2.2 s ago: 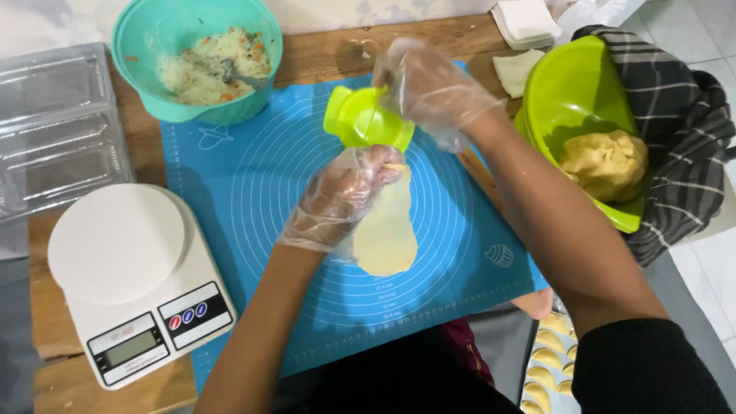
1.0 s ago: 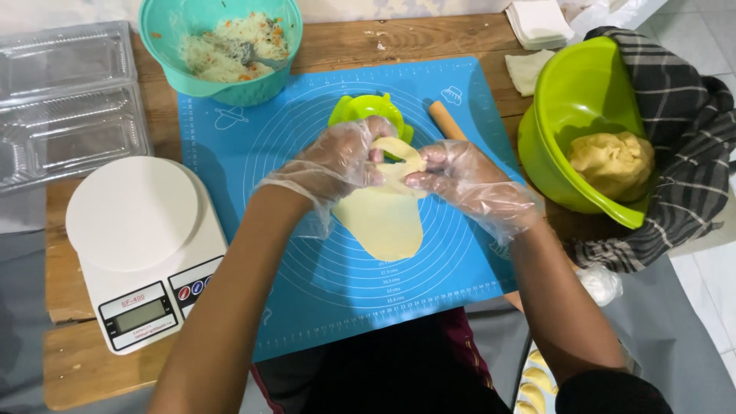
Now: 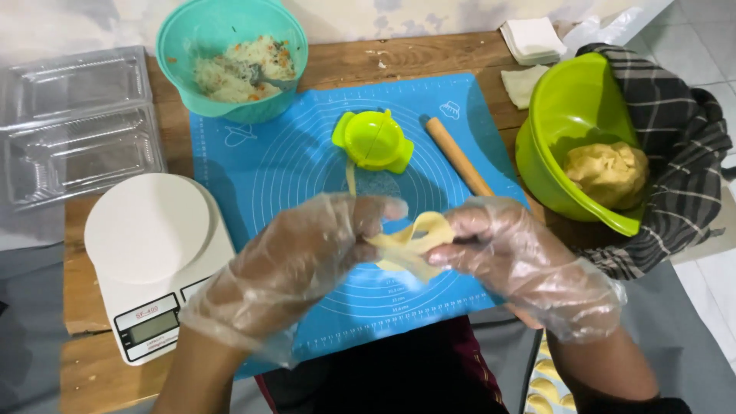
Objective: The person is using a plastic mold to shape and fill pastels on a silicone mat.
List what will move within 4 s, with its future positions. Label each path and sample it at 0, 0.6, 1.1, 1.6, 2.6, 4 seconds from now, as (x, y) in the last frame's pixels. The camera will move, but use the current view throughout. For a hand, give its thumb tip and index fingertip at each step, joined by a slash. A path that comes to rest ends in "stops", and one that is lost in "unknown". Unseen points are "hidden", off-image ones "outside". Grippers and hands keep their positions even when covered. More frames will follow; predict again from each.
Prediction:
lime green plastic pastel mold: (373, 140) (373, 140) (373, 140) (373, 140) (373, 140) (374, 121)
rolled dough sheet: (412, 244) (407, 154) (383, 128) (383, 128) (381, 142) (378, 139)
left hand: (375, 245)/(397, 216) (393, 149)/(390, 140) (373, 104)/(373, 85) (367, 73)/(374, 55) (344, 115)/(343, 110) (343, 133)/(348, 144)
right hand: (426, 259)/(420, 245) (433, 146)/(431, 139) (412, 78)/(416, 75) (404, 76)/(407, 79) (386, 89)/(387, 86) (374, 84)/(375, 77)

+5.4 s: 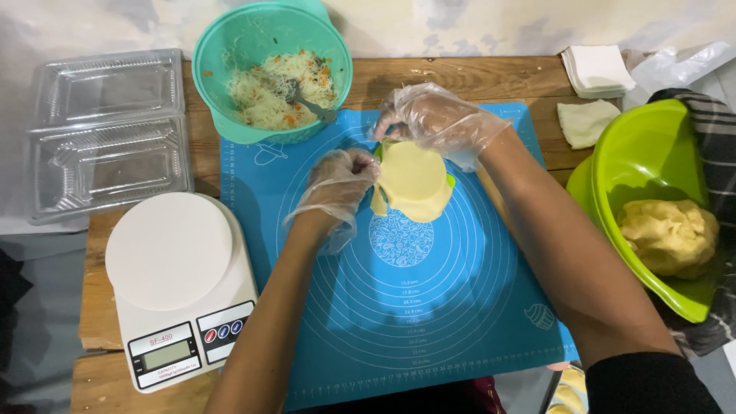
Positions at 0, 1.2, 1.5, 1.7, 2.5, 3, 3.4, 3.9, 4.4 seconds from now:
lime green plastic pastel mold: (414, 170) (413, 172) (414, 172) (414, 170) (415, 169) (419, 169) (429, 214) (421, 228) (430, 226)
rolled dough sheet: (414, 177) (413, 179) (415, 177) (414, 174) (414, 174) (418, 172) (428, 217) (420, 232) (429, 228)
left hand: (375, 169)/(377, 170) (372, 182)/(355, 185) (386, 172)/(384, 139) (392, 187)/(381, 145) (385, 190)/(379, 150) (396, 189)/(380, 151) (399, 195)/(390, 169) (393, 195)/(386, 174) (387, 198)/(392, 199)
right hand: (388, 144)/(383, 140) (382, 146)/(384, 146) (432, 105)/(405, 108) (478, 136)/(437, 111) (483, 189)/(452, 142) (469, 198)/(450, 169) (451, 205)/(451, 178) (430, 240)/(431, 196) (466, 226)/(460, 204)

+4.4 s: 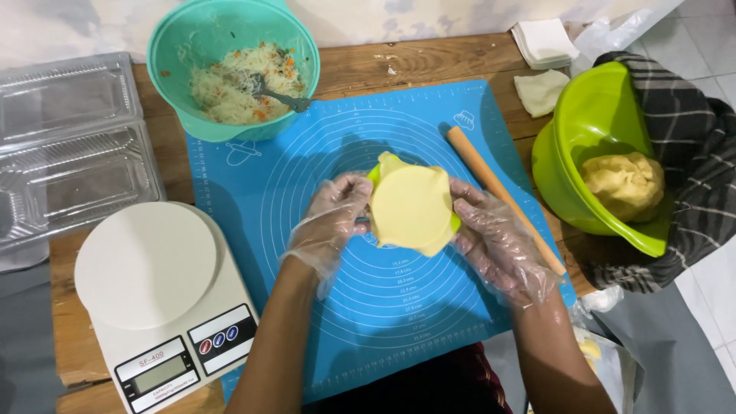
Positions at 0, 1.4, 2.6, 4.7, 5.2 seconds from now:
lime green plastic pastel mold: (412, 206) (407, 211) (391, 212) (352, 246) (354, 263)
rolled dough sheet: (412, 207) (407, 213) (392, 214) (357, 246) (359, 265)
teal bowl of filling: (233, 66) (233, 66) (233, 66) (233, 66) (261, 149)
metal spoon: (277, 95) (277, 95) (277, 95) (255, 107) (277, 172)
left hand: (367, 183)/(372, 184) (378, 181)/(387, 178) (359, 178)/(358, 181) (312, 260)/(320, 229) (316, 279)/(326, 244)
right hand: (448, 200)/(439, 180) (431, 187)/(441, 163) (299, 116)/(313, 100) (312, 102)/(294, 83) (312, 226)/(314, 182)

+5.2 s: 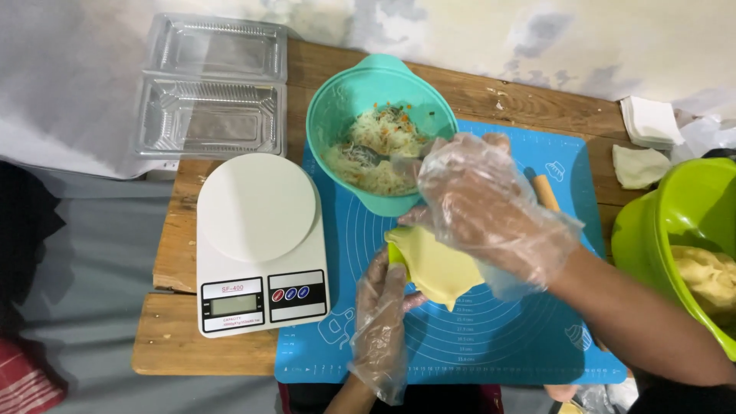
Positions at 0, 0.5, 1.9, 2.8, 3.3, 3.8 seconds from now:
lime green plastic pastel mold: (435, 260) (433, 253) (421, 245) (418, 245) (419, 243) (417, 250)
rolled dough sheet: (439, 263) (437, 254) (425, 248) (423, 246) (422, 244) (421, 253)
metal spoon: (389, 159) (400, 111) (373, 142) (403, 123) (442, 144) (478, 221)
left hand: (400, 262)/(409, 236) (394, 263)/(400, 235) (382, 261)/(386, 235) (378, 260)/(380, 236) stops
right hand: (404, 215)/(416, 178) (486, 46)/(487, 76) (389, 127)/(408, 148) (421, 120)/(422, 115) (472, 131)/(517, 169) (580, 205)/(565, 199)

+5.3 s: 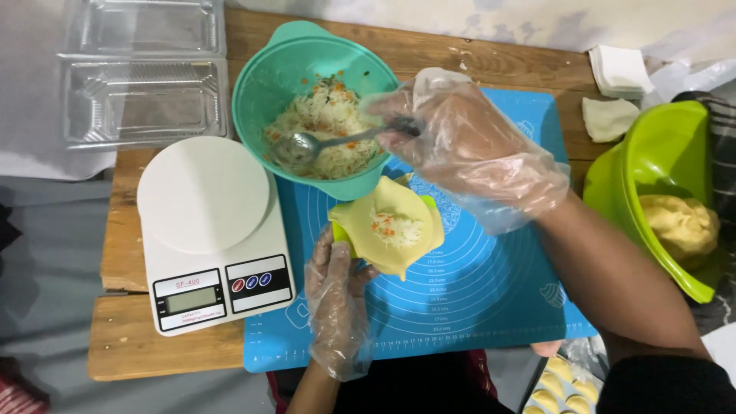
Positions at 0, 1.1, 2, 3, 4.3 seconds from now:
lime green plastic pastel mold: (386, 225) (415, 230) (421, 233) (418, 257) (417, 271)
rolled dough sheet: (391, 227) (419, 234) (422, 232) (422, 258) (420, 271)
left hand: (341, 242)/(345, 218) (395, 255)/(384, 224) (410, 263)/(385, 229) (383, 272)/(378, 237) (376, 272)/(383, 247)
right hand: (391, 130)/(374, 105) (464, 246)/(456, 211) (454, 250)/(450, 210) (476, 233)/(463, 211) (450, 242)/(451, 224)

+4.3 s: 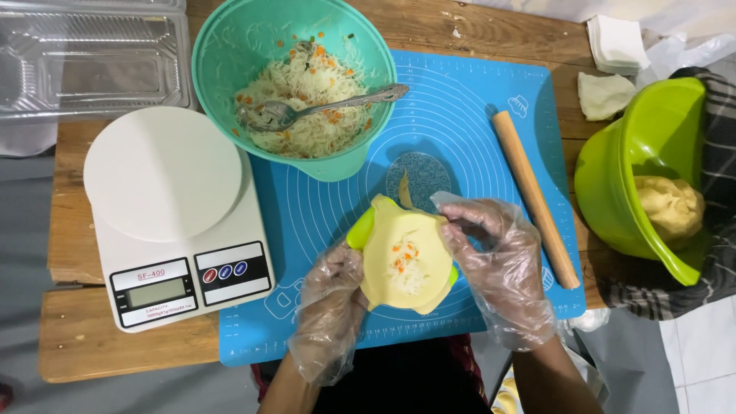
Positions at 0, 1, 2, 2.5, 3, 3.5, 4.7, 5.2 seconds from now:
lime green plastic pastel mold: (404, 255) (403, 255) (404, 255) (396, 240) (395, 238) (394, 236) (409, 248) (415, 248)
rolled dough sheet: (407, 256) (406, 257) (407, 258) (400, 240) (397, 238) (398, 237) (411, 248) (415, 248)
left hand: (360, 258)/(368, 230) (366, 257)/(371, 233) (362, 256)/(371, 232) (355, 246)/(363, 221) (357, 244)/(362, 216) (356, 243)/(360, 218) (364, 266)/(362, 232) (372, 267)/(374, 241)
right hand: (441, 226)/(442, 207) (441, 219)/(444, 198) (452, 227)/(427, 216) (404, 335)/(386, 275) (393, 330)/(383, 274) (403, 318)/(394, 276) (452, 266)/(448, 230) (452, 261)/(440, 226)

